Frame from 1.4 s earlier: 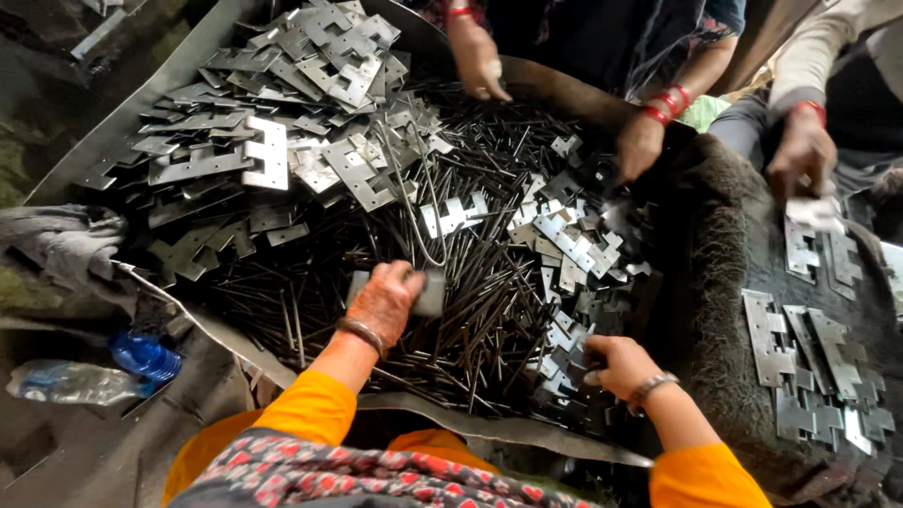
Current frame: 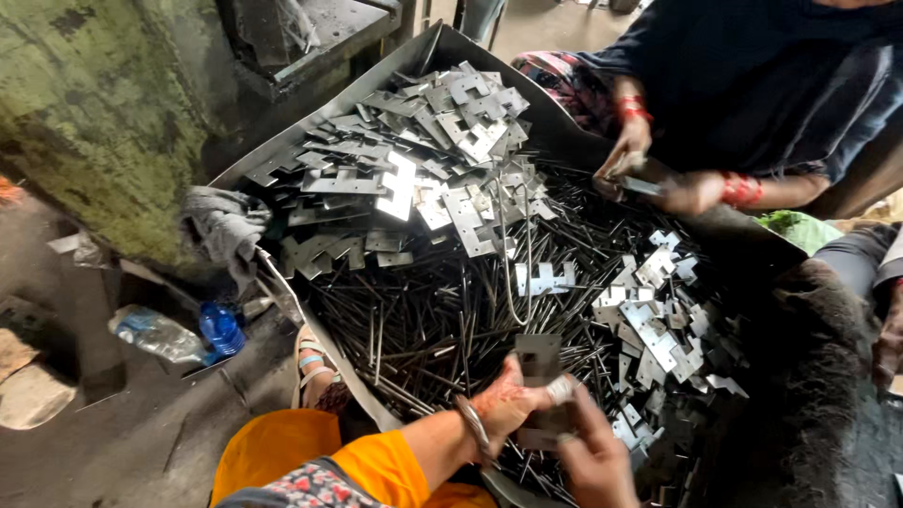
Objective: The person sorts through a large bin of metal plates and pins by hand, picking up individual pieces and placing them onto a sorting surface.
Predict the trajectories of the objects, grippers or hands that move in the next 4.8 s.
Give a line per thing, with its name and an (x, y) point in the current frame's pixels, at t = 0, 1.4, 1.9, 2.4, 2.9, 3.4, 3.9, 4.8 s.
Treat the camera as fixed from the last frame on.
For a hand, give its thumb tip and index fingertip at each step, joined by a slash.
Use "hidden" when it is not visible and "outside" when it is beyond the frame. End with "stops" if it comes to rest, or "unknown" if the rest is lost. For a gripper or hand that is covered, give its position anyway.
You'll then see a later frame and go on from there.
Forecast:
notched metal hinge plate: (540, 388) outside (898, 474) (898, 474) (898, 474) (898, 474) (898, 474) hidden
notched metal hinge plate: (550, 409) outside (902, 482) (902, 482) (902, 482) (902, 482) (902, 482) hidden
notched metal hinge plate: hidden hidden (596, 387) (578, 391) (453, 332) (569, 377) (579, 465) (705, 425)
notched metal hinge plate: hidden hidden hidden (645, 443) (650, 456) (668, 474) (714, 488) (704, 432)
left hand: (560, 374)/(548, 375) (456, 402)/(479, 379) (487, 417)/(533, 387) (486, 395)/(491, 390) (375, 344)/(368, 319) (509, 404)/(523, 387) (545, 460)/(553, 464) (503, 416)/(505, 362)
right hand: (562, 440)/(563, 381) (895, 506)/outside (623, 434)/(637, 407) (631, 428)/(640, 416) (639, 473)/(641, 463) (648, 481)/(649, 465) (751, 481)/(741, 475) (683, 449)/(692, 415)

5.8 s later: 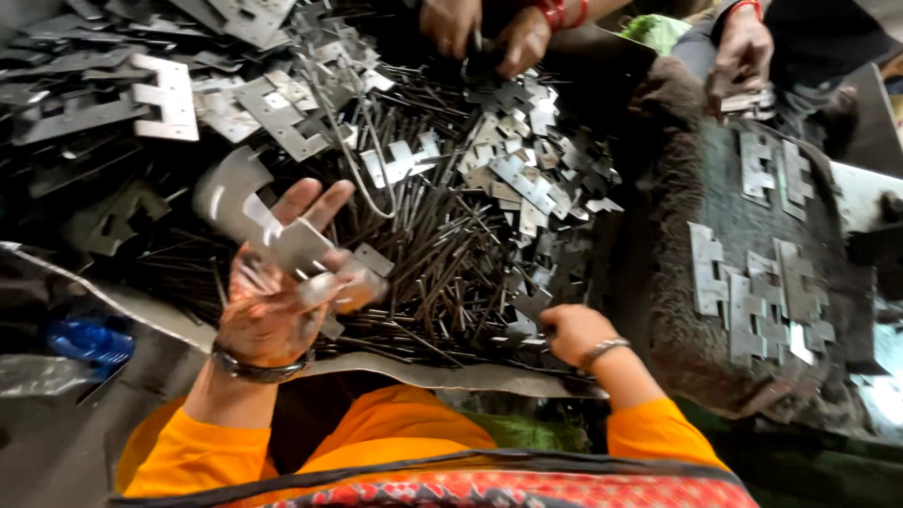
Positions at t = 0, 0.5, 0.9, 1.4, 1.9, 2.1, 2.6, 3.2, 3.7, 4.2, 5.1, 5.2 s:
notched metal hinge plate: (261, 219) (414, 309) (308, 290) (444, 287) (740, 213) (727, 260) (727, 260) hidden hidden hidden hidden hidden
notched metal hinge plate: (536, 317) (569, 318) (548, 303) (444, 293) (738, 217) (730, 265) (730, 265) hidden hidden hidden hidden hidden
notched metal hinge plate: (356, 275) (356, 275) (356, 275) (356, 275) (349, 268) (346, 286) (359, 251) (381, 321) (319, 304) (458, 272) hidden hidden
notched metal hinge plate: hidden hidden hidden hidden hidden hidden (529, 300) (558, 303) (462, 284) (467, 281) hidden hidden
left hand: (329, 279)/(309, 199) (404, 303)/(409, 298) (341, 261)/(350, 248) (428, 317)/(435, 293) (354, 297)/(340, 250) (352, 307)/(352, 287) (371, 276)/(383, 258) (372, 315)/(376, 312) (339, 276)/(342, 261) (422, 327)/(421, 274) (354, 270)/(351, 267) (390, 305)/(371, 275)
right hand: (554, 333)/(546, 322) (582, 326)/(580, 302) (564, 283)/(566, 255) (466, 332)/(458, 282) (729, 252)/(751, 210) (624, 263)/(629, 237) (555, 331)/(557, 317) (587, 314)/(564, 297) (481, 307)/(478, 272) (499, 298)/(488, 269) (556, 256)/(558, 229) (512, 242)/(519, 220)

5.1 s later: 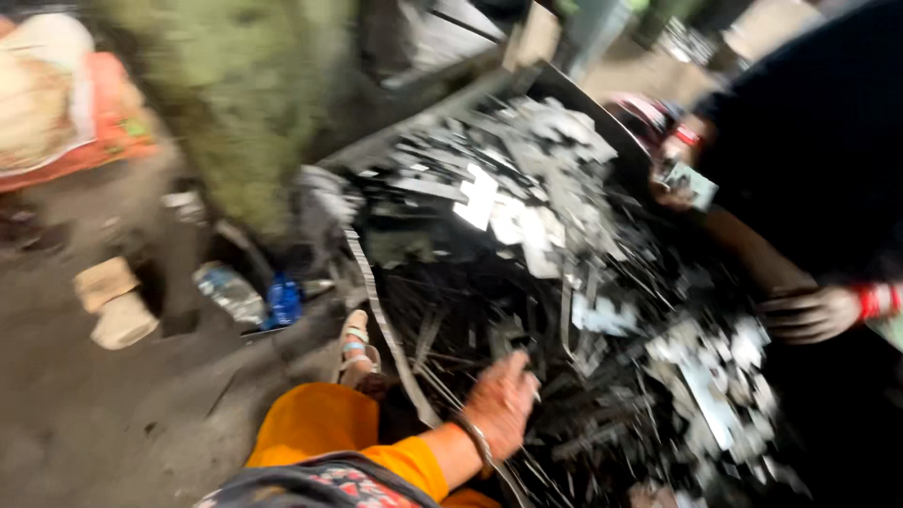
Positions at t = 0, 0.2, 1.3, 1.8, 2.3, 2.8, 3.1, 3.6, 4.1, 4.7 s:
U-shaped metal rod: (571, 296) (571, 296) (608, 303) (517, 182) (510, 226) (524, 313) (572, 393) (475, 182) (491, 241) (601, 256)
left hand: (528, 383)/(525, 378) (537, 432)/(537, 395) (467, 359)/(464, 331) (482, 348)/(465, 312) (493, 356)/(454, 297) (498, 386)/(456, 292) (498, 388)/(468, 294) (477, 343)/(432, 266) (480, 329)/(430, 261) (479, 329)/(452, 247)
right hand: (710, 505)/(723, 479) (664, 457)/(680, 440) (608, 346)/(636, 319) (528, 228)/(543, 197) (561, 269)/(558, 233) (616, 402)/(601, 337) (631, 413)/(630, 350) (512, 241)/(536, 210) (527, 279)/(528, 231) (590, 374)/(625, 333)

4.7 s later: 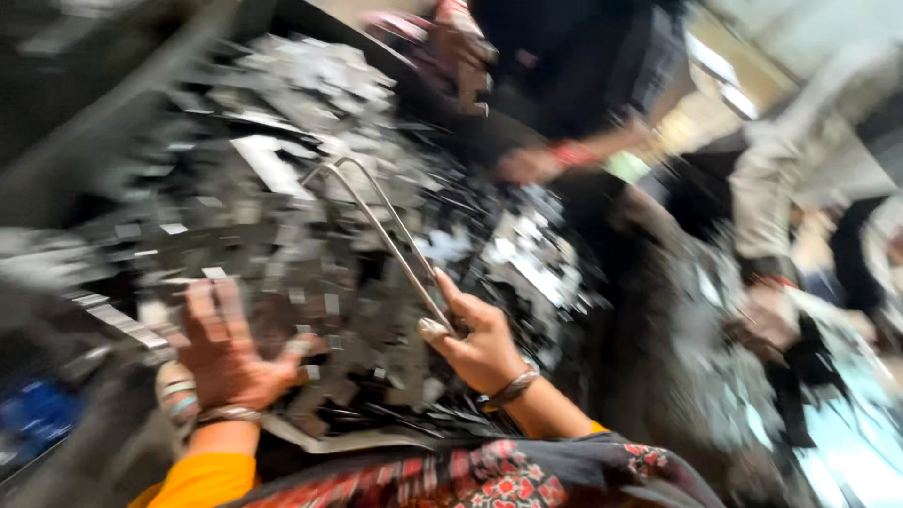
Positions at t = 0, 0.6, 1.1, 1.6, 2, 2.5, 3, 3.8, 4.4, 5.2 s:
U-shaped metal rod: (388, 240) (618, 306) (594, 288) (607, 333) (566, 396) (554, 351) (523, 370) (577, 326) (369, 357) (505, 310)
left hand: (310, 342)/(225, 281) (287, 320)/(221, 278) (290, 328)/(223, 282) (295, 327)/(230, 285) (290, 323)/(227, 283) (288, 316)/(235, 287) (271, 321)/(231, 295) (287, 331)/(245, 310) (271, 318)/(231, 296) unknown
right hand: (429, 332)/(440, 279) (600, 334)/(638, 334) (584, 310)/(593, 317) (604, 380)/(616, 369) (589, 464)/(607, 419) (584, 413)/(595, 392) (527, 341)/(526, 328) (582, 319)/(589, 320) (412, 357)/(422, 341) (528, 302)/(538, 300)

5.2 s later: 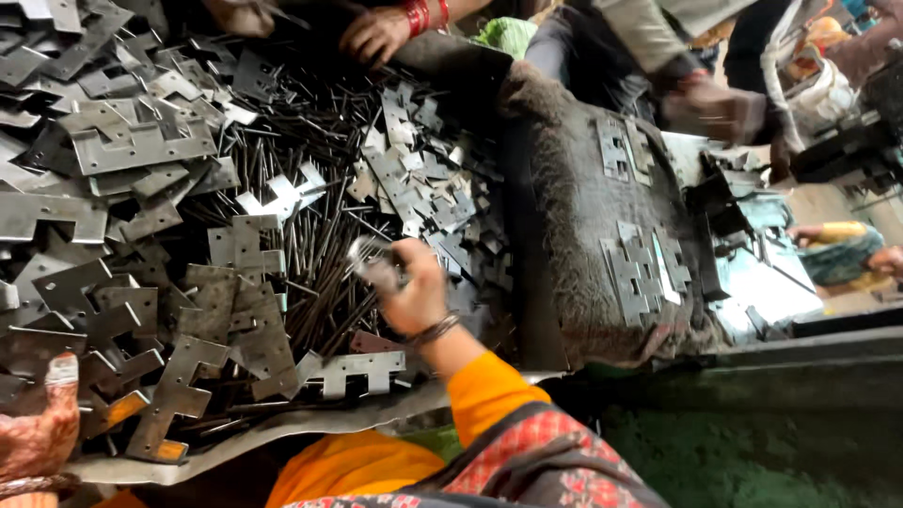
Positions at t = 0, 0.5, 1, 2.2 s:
U-shaped metal rod: (374, 264) (481, 244) (397, 185) (15, 325)
right hand: (374, 256)/(389, 249) (462, 255)/(482, 247) (386, 204)/(392, 184) (417, 345)/(382, 315)

